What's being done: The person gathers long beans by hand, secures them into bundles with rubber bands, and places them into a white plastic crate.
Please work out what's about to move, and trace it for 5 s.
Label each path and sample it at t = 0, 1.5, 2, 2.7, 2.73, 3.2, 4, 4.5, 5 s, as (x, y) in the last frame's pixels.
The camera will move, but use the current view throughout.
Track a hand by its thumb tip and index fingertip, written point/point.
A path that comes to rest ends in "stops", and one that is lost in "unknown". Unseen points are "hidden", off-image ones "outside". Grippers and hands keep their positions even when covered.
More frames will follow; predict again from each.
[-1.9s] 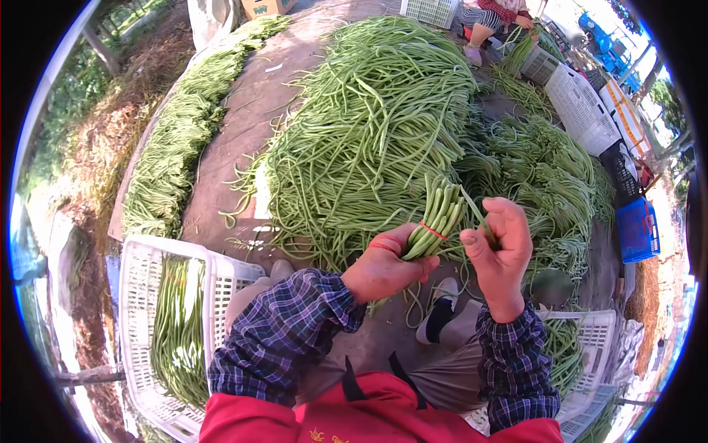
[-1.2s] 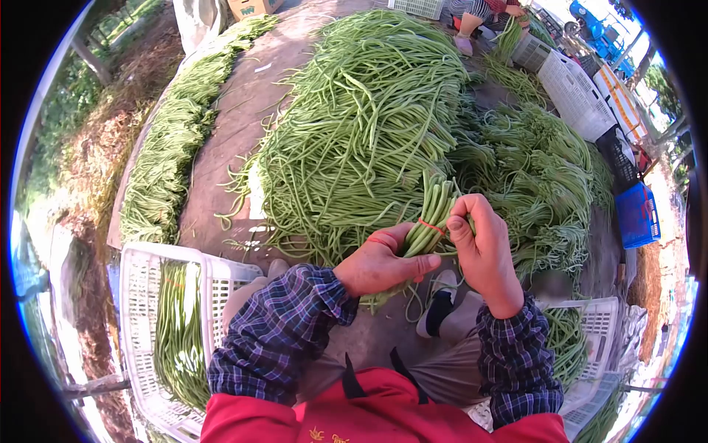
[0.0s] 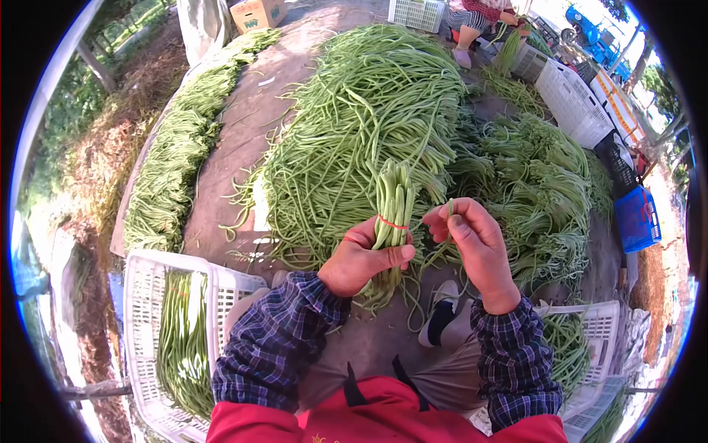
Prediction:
bundle of long beans with red rubber band: (391, 235) (396, 230) (401, 235) (401, 232) (401, 232) (392, 228) (400, 238) (374, 231) (358, 227)
left hand: (410, 251)/(409, 235) (387, 239)/(402, 204) (393, 236)/(405, 210) (393, 224)/(402, 200) (394, 227)/(403, 200) (391, 221)/(397, 193) (391, 228)/(407, 214) (363, 215)/(380, 193) (328, 225)/(379, 191)
right hand: (451, 217)/(440, 209) (420, 250)/(418, 248) (418, 245)/(419, 243) (417, 242)/(418, 234) (418, 242)/(419, 233) (419, 241)/(421, 231) (417, 230)/(420, 218) (383, 270)/(371, 227) (370, 285)/(366, 243)

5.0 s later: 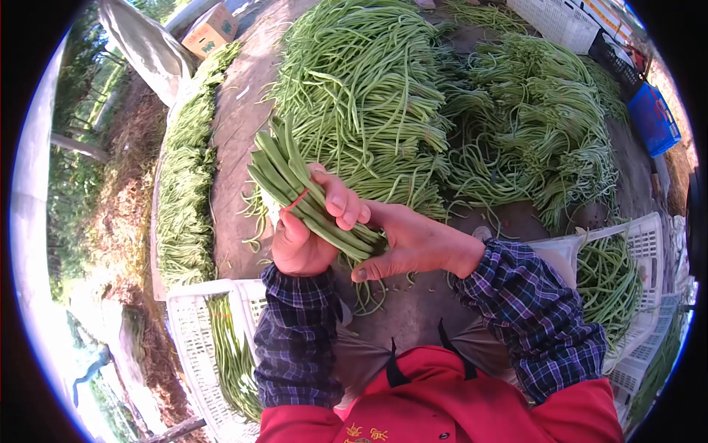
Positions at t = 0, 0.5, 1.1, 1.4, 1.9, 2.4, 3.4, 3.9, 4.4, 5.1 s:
bundle of long beans with red rubber band: (315, 213) (339, 202) (351, 218) (316, 250) (289, 264) (252, 264) (348, 290) (367, 295) (356, 279) (345, 278)
single long green bean: hidden hidden hidden hidden hidden (413, 265) (378, 283) (399, 269) (461, 275) (368, 291)
left hand: (268, 224)/(320, 168) (321, 229)/(341, 152) (338, 199)/(356, 185) (301, 231)/(320, 221) (251, 240)/(273, 245) (213, 252)/(223, 254) (360, 278)/(363, 276) (379, 313)/(382, 300) (367, 289)/(367, 281) (356, 271)/(357, 262)
right hand: (353, 266)/(341, 223) (366, 258)/(357, 235) (368, 262)/(365, 229) (375, 303)/(373, 282) (419, 289)/(415, 285) (426, 272)/(420, 260) (382, 308)/(378, 303) (403, 274)/(391, 272) (491, 217)/(479, 213) (371, 284)/(368, 276)

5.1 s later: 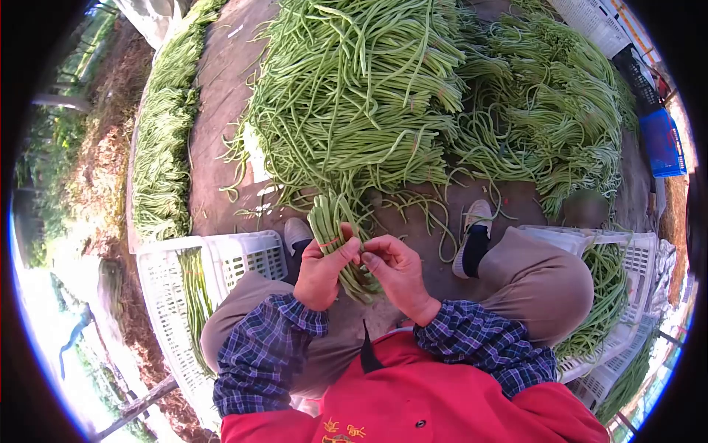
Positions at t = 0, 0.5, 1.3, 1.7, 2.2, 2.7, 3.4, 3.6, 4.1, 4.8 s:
bundle of long beans with red rubber band: (336, 248) (356, 252) (368, 335) (390, 307) (331, 339) (296, 335) (291, 335) (295, 328) (304, 319) (288, 329)
single long green bean: (363, 266) (375, 273) (422, 308) (416, 291) (446, 329) (314, 339) (309, 346) (309, 348) (295, 363) (305, 353)
left hand: (351, 242)/(353, 230) (373, 250)/(375, 245) (400, 335)/(402, 309) (416, 309)/(415, 284) (366, 332)/(351, 315) (310, 336)/(282, 307) (282, 333)/(274, 330) (285, 322)/(281, 324) (286, 321)/(279, 323) (279, 329)/(281, 332)
right hand: (367, 258)/(364, 248) (376, 269)/(377, 260) (410, 321)/(401, 316) (411, 304)/(411, 291) (480, 304)/(456, 295) (320, 338)/(307, 326) (314, 347)/(301, 336) (314, 351)/(302, 339) (302, 361)/(288, 359) (299, 344)/(289, 347)

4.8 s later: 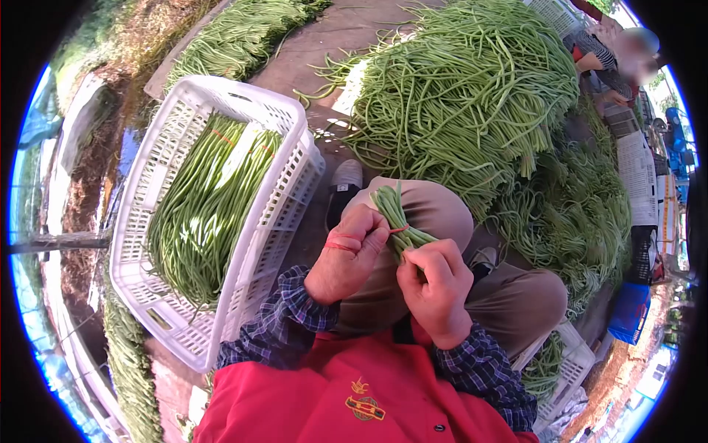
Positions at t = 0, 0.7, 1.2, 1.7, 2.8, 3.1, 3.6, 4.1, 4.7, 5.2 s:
single long green bean: (418, 268) hidden hidden hidden (426, 281) (427, 280) (427, 280) (420, 283) (440, 272) hidden
left hand: (386, 234)/(383, 239) (380, 241)/(380, 242) (387, 244)/(382, 240) (387, 245)/(381, 244) (395, 243)/(391, 244) (393, 246)/(389, 248) (397, 250)/(390, 252) (396, 250)/(389, 252) (402, 256)/(399, 253) (404, 262)/(411, 253)
right hand: (407, 258)/(411, 253) (398, 264)/(395, 254) (407, 270)/(399, 254) (401, 263)/(394, 251) (414, 268)/(412, 256) (411, 272)/(406, 256) (412, 265)/(412, 257) (406, 268)/(408, 267) (419, 264)/(416, 247) (427, 264)/(424, 250)

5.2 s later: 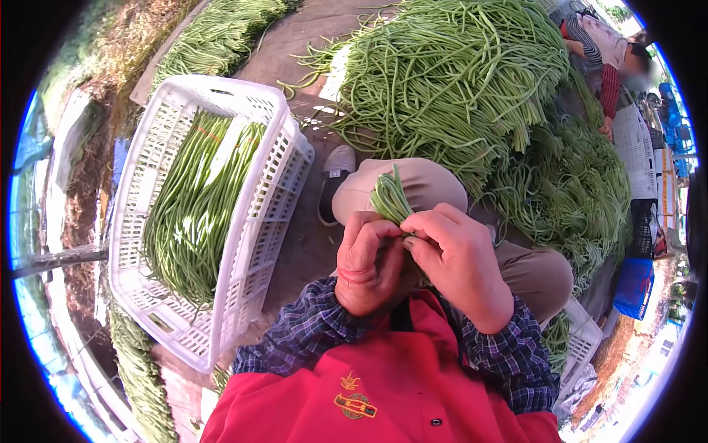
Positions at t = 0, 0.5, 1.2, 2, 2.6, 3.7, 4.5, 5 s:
bundle of long beans with red rubber band: (403, 221) (402, 224) (405, 215) (426, 215) (417, 211) (632, 187) (569, 133) (564, 144)
left hand: (394, 241)/(399, 231) (394, 235)/(394, 224) (385, 206)/(386, 198) (402, 206)/(412, 200) (394, 212)/(408, 202) (638, 207)/(630, 175) (574, 150)/(568, 138) (566, 164)/(561, 139)
right hand: (418, 241)/(413, 226) (420, 238)/(411, 220) (412, 227)/(409, 197) (436, 214)/(433, 196) (428, 209)/(432, 200) (632, 195)/(640, 201) (579, 135)/(591, 121) (579, 148)/(584, 145)

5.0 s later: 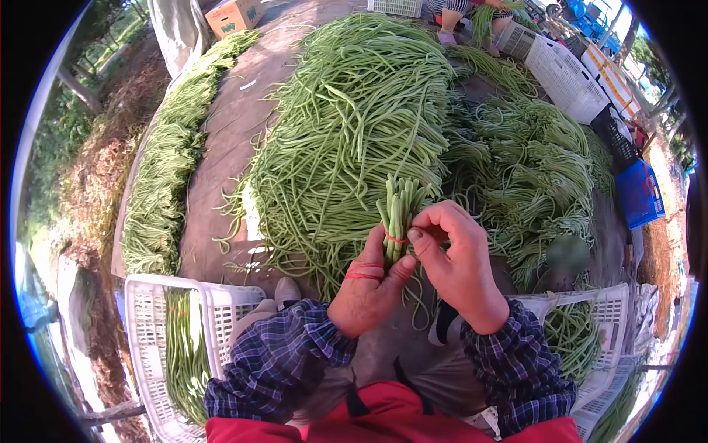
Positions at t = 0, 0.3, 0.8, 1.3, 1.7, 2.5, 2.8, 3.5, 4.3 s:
bundle of long beans with red rubber band: (396, 239) (418, 242) (403, 247) (408, 258) (391, 252) (374, 229) (356, 229) (359, 239) (456, 266)
left hand: (411, 258)/(403, 223) (422, 265)/(426, 233) (409, 269)/(415, 240) (413, 274)/(422, 252) (384, 241)/(413, 240) (377, 228)/(382, 204) (331, 200)/(357, 184) (318, 204)/(363, 178) (430, 326)/(448, 275)
right hand: (415, 233)/(421, 224) (448, 210)/(452, 209) (437, 225)/(443, 191) (431, 239)/(441, 228) (446, 241)/(440, 194) (397, 286)/(402, 248) (412, 263)/(422, 227) (370, 323)/(362, 273) (456, 305)/(426, 245)

